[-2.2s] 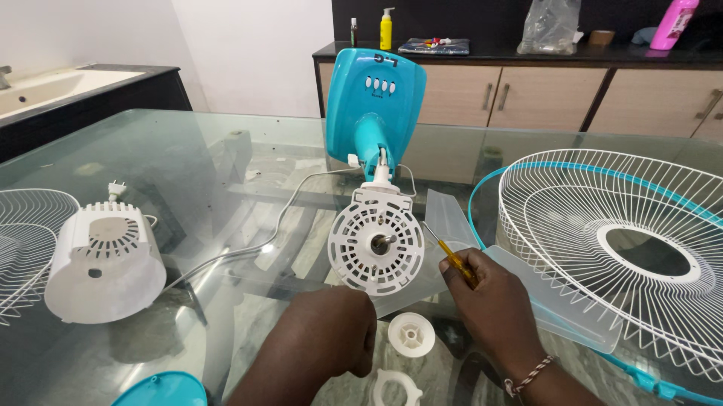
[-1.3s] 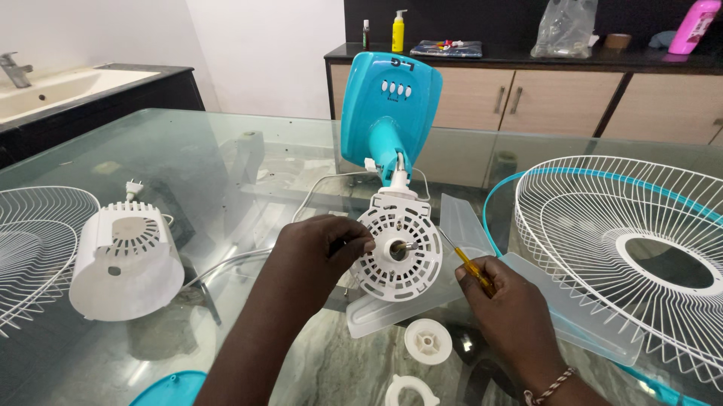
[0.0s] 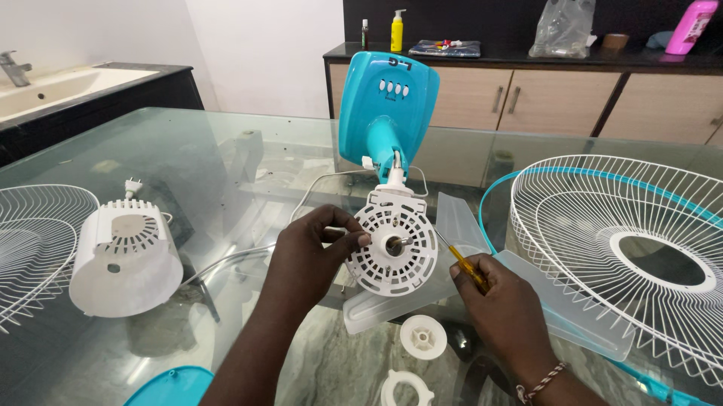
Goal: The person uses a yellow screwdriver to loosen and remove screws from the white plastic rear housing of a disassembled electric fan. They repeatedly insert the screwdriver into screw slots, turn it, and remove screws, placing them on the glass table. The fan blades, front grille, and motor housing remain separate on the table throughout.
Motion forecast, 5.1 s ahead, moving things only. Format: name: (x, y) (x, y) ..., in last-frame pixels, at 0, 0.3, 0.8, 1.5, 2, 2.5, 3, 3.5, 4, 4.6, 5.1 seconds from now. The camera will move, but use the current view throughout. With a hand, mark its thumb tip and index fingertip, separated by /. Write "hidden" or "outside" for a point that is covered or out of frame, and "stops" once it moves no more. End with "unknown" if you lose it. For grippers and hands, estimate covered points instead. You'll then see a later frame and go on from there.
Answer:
yellow screwdriver: (461, 259) (461, 260) (483, 269) (405, 287) (400, 287) (395, 282) (397, 282) (424, 256) (443, 212) (438, 181) (422, 201)
left hand: (367, 238)/(356, 235) (370, 248)/(363, 241) (371, 244)/(355, 238) (372, 247)/(358, 237) (368, 242)/(365, 229) (358, 241)/(357, 227) (362, 238)/(354, 230) (320, 199)/(325, 200) (300, 201)/(319, 198) (362, 214)/(361, 210) (360, 213)/(359, 211)
right hand: (453, 270)/(463, 275) (450, 269)/(463, 278) (458, 257)/(458, 251) (383, 308)/(410, 194) (376, 303)/(413, 197) (369, 304)/(404, 196) (378, 311)/(399, 199) (394, 264)/(397, 201) (427, 215)/(440, 198) (429, 191)/(422, 174) (420, 202)/(415, 199)

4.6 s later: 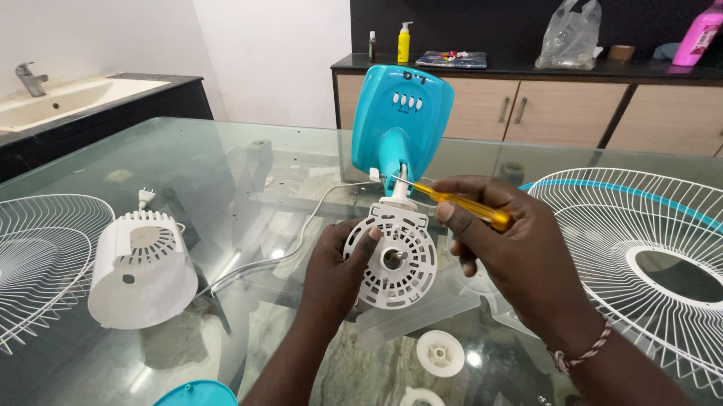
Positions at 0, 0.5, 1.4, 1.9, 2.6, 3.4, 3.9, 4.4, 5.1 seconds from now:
yellow screwdriver: (454, 202) (438, 221) (433, 219) (433, 232) (438, 219) stops
right hand: (446, 212)/(437, 194) (436, 222)/(429, 218) (417, 232)/(424, 221) (413, 248)/(416, 228) (422, 225)/(438, 213) (427, 232)/(434, 209) (424, 232)/(435, 208) (420, 233)/(448, 186) (411, 225)/(439, 207)

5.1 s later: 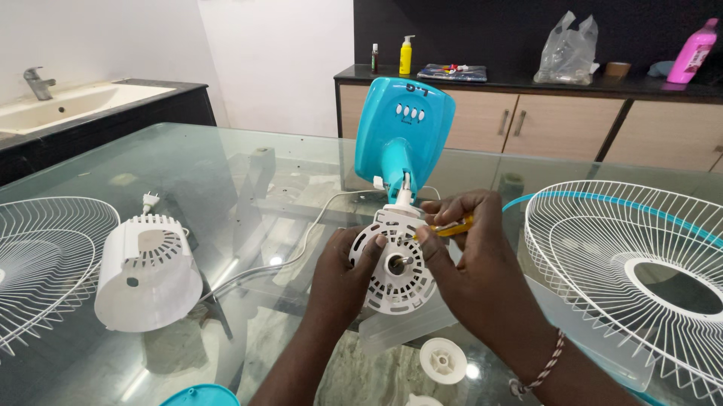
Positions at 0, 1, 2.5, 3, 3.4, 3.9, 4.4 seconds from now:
yellow screwdriver: (445, 230) (448, 226) (453, 259) (454, 255) (455, 255) (457, 274) (500, 250)
left hand: (381, 240)/(377, 234) (379, 239)/(376, 235) (375, 235)/(375, 233) (376, 235)/(374, 236) (372, 236)/(371, 243) (380, 236)/(377, 246) (401, 240)/(389, 250)
right hand: (421, 233)/(448, 216) (431, 235)/(451, 189) (415, 268)/(429, 280) (427, 256)/(428, 267) (426, 254)/(423, 245) (422, 320)/(418, 218) (481, 206)/(475, 219)

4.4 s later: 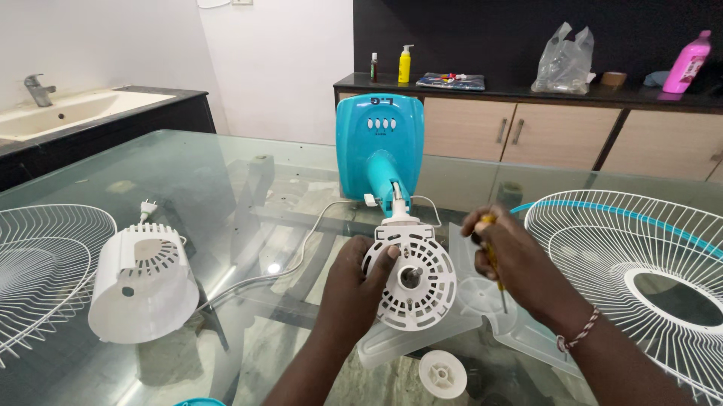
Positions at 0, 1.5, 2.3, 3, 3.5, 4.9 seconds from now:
yellow screwdriver: (493, 259) (426, 235) (417, 219) (422, 221) (472, 216) (461, 266)
left hand: (394, 250)/(383, 261) (394, 249)/(384, 259) (394, 246)/(383, 261) (393, 246)/(381, 263) (390, 245)/(383, 260) (395, 252)/(373, 234)
right hand: (473, 216)/(468, 229) (431, 247)/(425, 214) (421, 232)/(415, 190) (417, 233)/(409, 196) (480, 192)/(455, 168) (435, 334)/(425, 217)

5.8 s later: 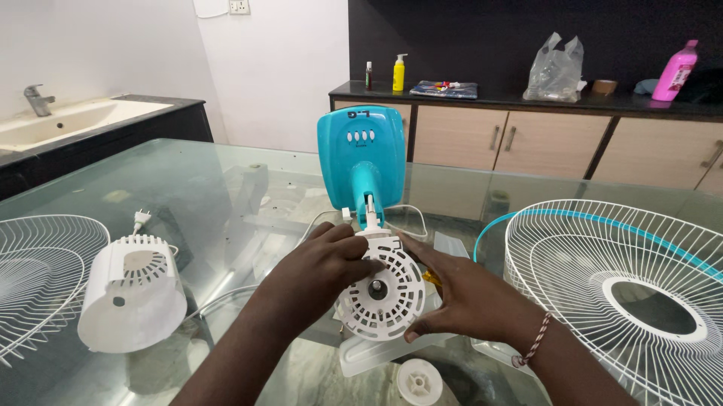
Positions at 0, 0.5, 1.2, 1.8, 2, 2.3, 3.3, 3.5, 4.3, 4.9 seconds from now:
left hand: (356, 284)/(381, 269) (363, 283)/(374, 265) (361, 276)/(379, 264) (362, 279)/(381, 267) (361, 276)/(381, 265) (359, 278)/(381, 262) (359, 278)/(385, 259) (355, 277)/(378, 260) (358, 271)/(384, 262) (362, 268)/(382, 256)

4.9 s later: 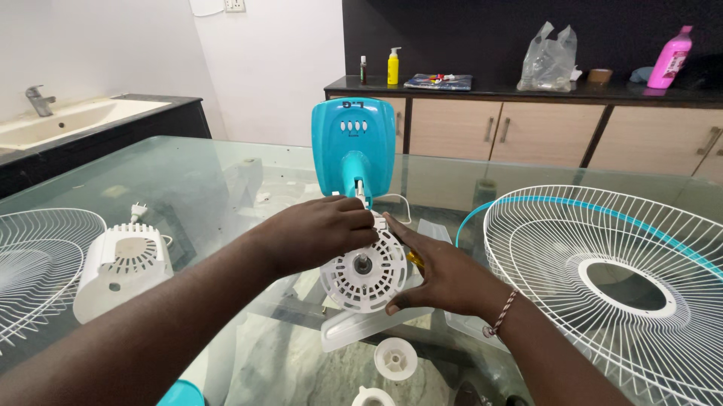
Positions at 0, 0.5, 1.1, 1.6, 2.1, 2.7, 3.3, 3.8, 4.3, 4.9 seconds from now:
left hand: (352, 252)/(370, 240) (342, 248)/(367, 237) (298, 228)/(300, 231) (317, 242)/(319, 246) (330, 239)/(335, 244) (328, 245)/(333, 247) stops
right hand: (389, 317)/(383, 210) (387, 317)/(384, 208) (386, 315)/(387, 212) (387, 308)/(386, 213) (383, 327)/(375, 209) stops

